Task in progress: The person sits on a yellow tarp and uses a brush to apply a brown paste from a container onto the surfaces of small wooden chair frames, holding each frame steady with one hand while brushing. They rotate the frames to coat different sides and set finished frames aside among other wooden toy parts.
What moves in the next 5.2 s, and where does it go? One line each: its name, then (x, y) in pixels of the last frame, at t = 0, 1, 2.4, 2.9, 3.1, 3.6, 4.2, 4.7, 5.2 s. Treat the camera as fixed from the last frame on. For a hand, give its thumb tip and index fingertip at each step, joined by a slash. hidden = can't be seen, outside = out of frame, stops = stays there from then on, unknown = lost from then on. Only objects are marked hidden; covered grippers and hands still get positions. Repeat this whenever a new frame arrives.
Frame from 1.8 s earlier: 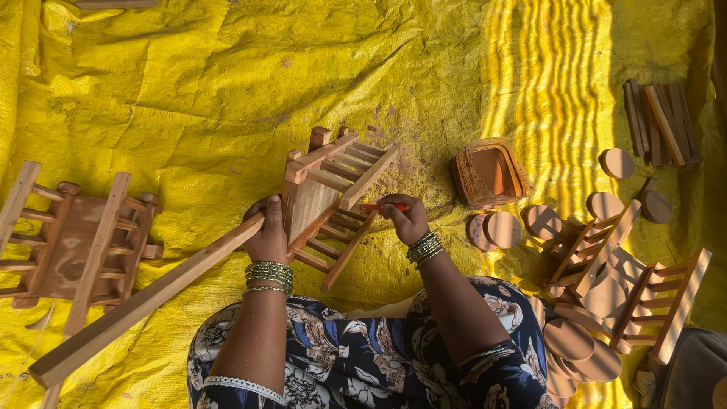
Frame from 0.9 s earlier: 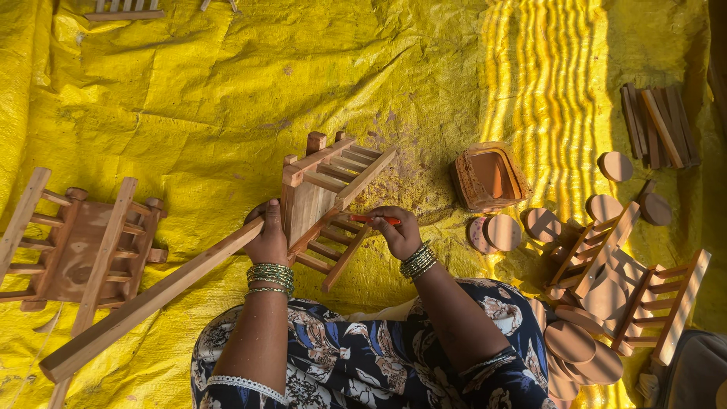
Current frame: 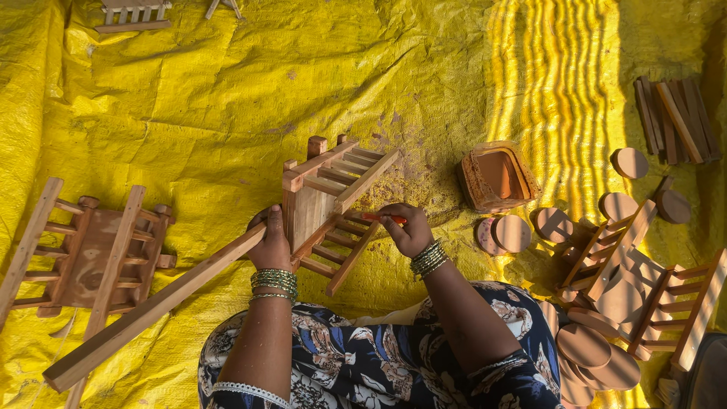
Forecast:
paintbrush with orange handle: (373, 217) (390, 199) (373, 224) (374, 236) (387, 228) (364, 234) (372, 251) stops
right hand: (380, 220)/(376, 215) (411, 199)/(405, 195) (385, 227)/(380, 221) (390, 234)/(382, 230) (405, 227)/(396, 223) (377, 239)/(372, 234) (388, 247)/(382, 247) (392, 250)/(387, 249) (391, 253)/(384, 251)

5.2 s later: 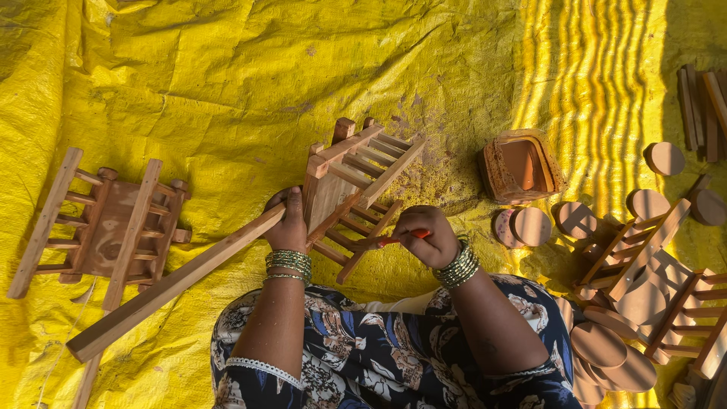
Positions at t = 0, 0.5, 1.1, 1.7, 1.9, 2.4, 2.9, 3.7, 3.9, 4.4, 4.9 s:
paintbrush with orange handle: (389, 240) (399, 244) (376, 241) (364, 233) (368, 234) (369, 227) (368, 225) (355, 240) (364, 239) (363, 236) (374, 241)
left hand: (296, 189)/(297, 194) (295, 188)/(297, 193) (293, 189)/(294, 193) (290, 192)/(291, 194) (290, 192)/(290, 194) (288, 191)/(290, 194) (289, 190)/(290, 194) (287, 192)/(289, 191) (296, 194)/(304, 184) stops
right hand: (405, 240)/(397, 237) (417, 242)/(408, 240) (399, 232)/(389, 234) (384, 231)/(376, 228) (385, 228)/(379, 228) (386, 225)/(379, 224) (382, 224)/(379, 219) (373, 241)/(367, 238) (388, 235)/(378, 232) (386, 225)/(381, 235) (389, 227)/(385, 233)

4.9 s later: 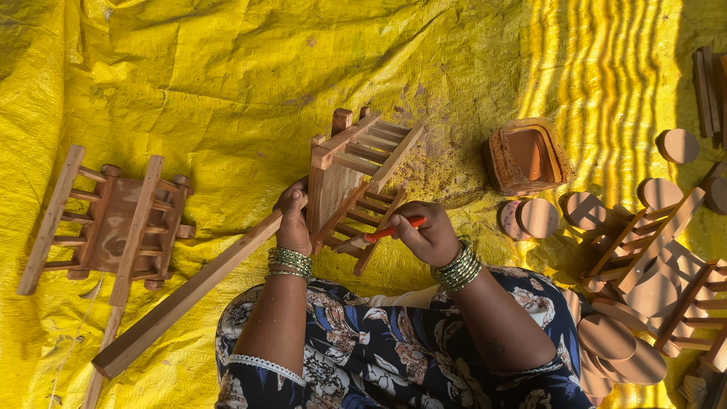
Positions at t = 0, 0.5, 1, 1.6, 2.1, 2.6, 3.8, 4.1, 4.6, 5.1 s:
wooden toy cart frame with long pole: (340, 187) (338, 186) (327, 183) (335, 188) (336, 188) (337, 188) (326, 191) (323, 188) (326, 189) (335, 191)
paintbrush with orange handle: (378, 234) (368, 238) (362, 238) (380, 214) (380, 212) (381, 217) (380, 214) (399, 186) (377, 196) (372, 209)
left hand: (297, 190)/(311, 178) (295, 191)/(308, 180) (271, 189)/(289, 180) (283, 191)/(297, 183) (285, 191)/(298, 185) (287, 190)/(302, 183) (274, 192)/(287, 183) (272, 191)/(288, 183) (273, 190)/(289, 182) (279, 192)/(295, 185)
right hand: (393, 220)/(389, 226) (386, 242)/(379, 237) (381, 238)/(374, 235) (397, 211)/(392, 210) (392, 213)/(389, 210) (403, 205)/(395, 208) (397, 211)/(391, 210) (410, 193)/(407, 190) (383, 199)/(380, 194) (398, 191)/(383, 202)

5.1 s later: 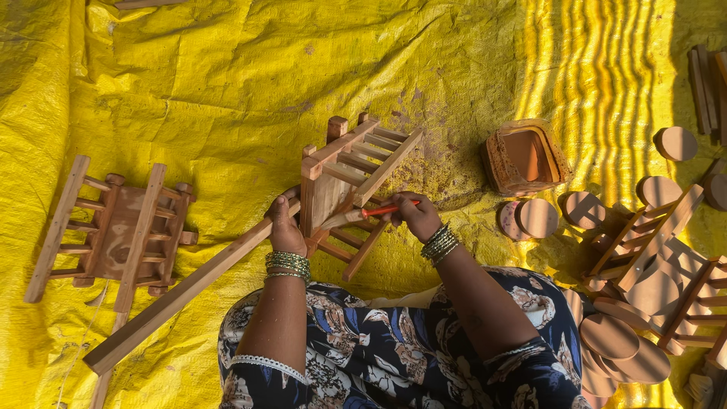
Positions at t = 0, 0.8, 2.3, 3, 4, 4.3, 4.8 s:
wooden toy cart frame with long pole: (335, 195) (330, 193) (291, 174) (299, 190) (297, 191) (297, 189) (304, 192)
paintbrush with orange handle: (373, 212) (383, 206) (399, 189) (377, 209) (390, 201) (405, 191) (422, 179)
left hand: (280, 197)/(295, 190) (276, 197)/(293, 188) (226, 213)/(267, 198) (242, 209)/(262, 217) (240, 211)/(251, 215) (236, 212)/(244, 215) (236, 207)/(257, 205)
right hand: (398, 194)/(383, 205) (399, 197)/(394, 200) (425, 181)/(417, 187) (379, 210)/(380, 206) (397, 198)/(394, 197) (407, 191)/(408, 189) (427, 179)/(429, 178)

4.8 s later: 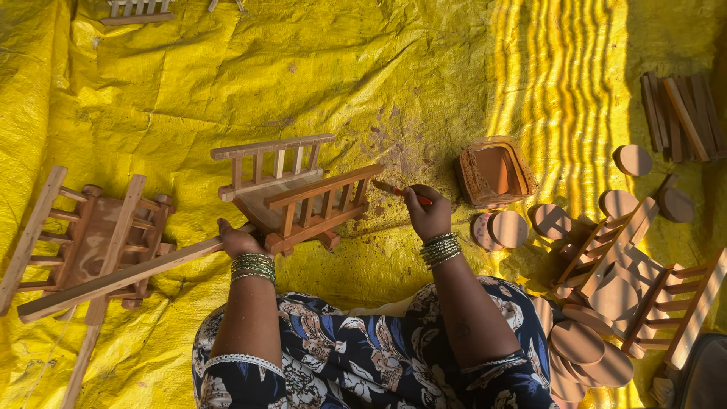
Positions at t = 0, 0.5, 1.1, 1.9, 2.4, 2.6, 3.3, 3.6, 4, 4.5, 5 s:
wooden toy cart frame with long pole: (286, 204) (287, 201) (291, 193) (302, 204) (301, 206) (300, 202) (311, 203) (315, 202) (320, 196) (315, 193) (323, 193)
paintbrush with orange handle: (401, 192) (389, 205) (406, 190) (412, 190) (417, 196) (489, 171) (521, 185) (525, 196) (528, 197) (529, 213) (531, 206)
left hand: (216, 219)/(239, 218) (221, 221)/(252, 222) (232, 213)/(262, 202) (246, 205)/(263, 202) (235, 210)/(247, 214) (230, 211)/(237, 219) (246, 203)/(252, 202) (255, 205)/(260, 200) (267, 199)/(276, 194) (262, 198)/(275, 191) (271, 194)/(281, 187)
right hand: (405, 192)/(408, 191) (394, 197)/(394, 195) (423, 180)/(418, 183) (422, 190)/(422, 193) (424, 191)/(424, 192) (499, 172)/(501, 173) (536, 184)/(538, 190) (559, 198)/(545, 202) (561, 212)/(544, 215) (562, 227)/(549, 226) (538, 205)/(540, 200)

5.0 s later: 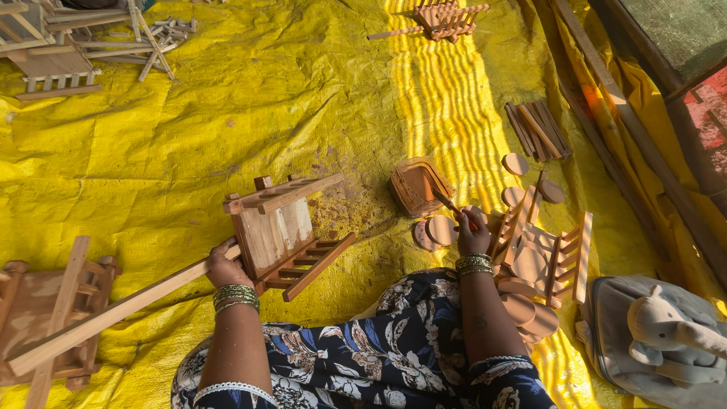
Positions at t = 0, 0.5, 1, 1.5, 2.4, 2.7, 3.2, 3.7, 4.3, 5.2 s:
wooden toy cart frame with long pole: (275, 233) (281, 228) (288, 226) (284, 233) (289, 249) (286, 254) (278, 263) (274, 266) stops
paintbrush with orange handle: (457, 210) (452, 211) (407, 212) (350, 227) (360, 233) (360, 215) (366, 215) (353, 229) (359, 222) (378, 197)
left hand: (222, 243)/(231, 234) (231, 235)/(240, 227) (237, 230)/(245, 222) (234, 236)/(244, 227) (241, 248)/(249, 239) (240, 251)/(251, 242) (231, 267)/(241, 257) (226, 270)/(238, 258) stops
right hand: (461, 207)/(462, 204) (458, 210)/(458, 208) (437, 219)/(426, 221) (395, 227)/(379, 229) (383, 239)/(376, 241) (385, 212)/(379, 213) (382, 221)/(376, 219) (373, 233)/(366, 231) (379, 223)/(372, 222) (387, 203)/(384, 201)

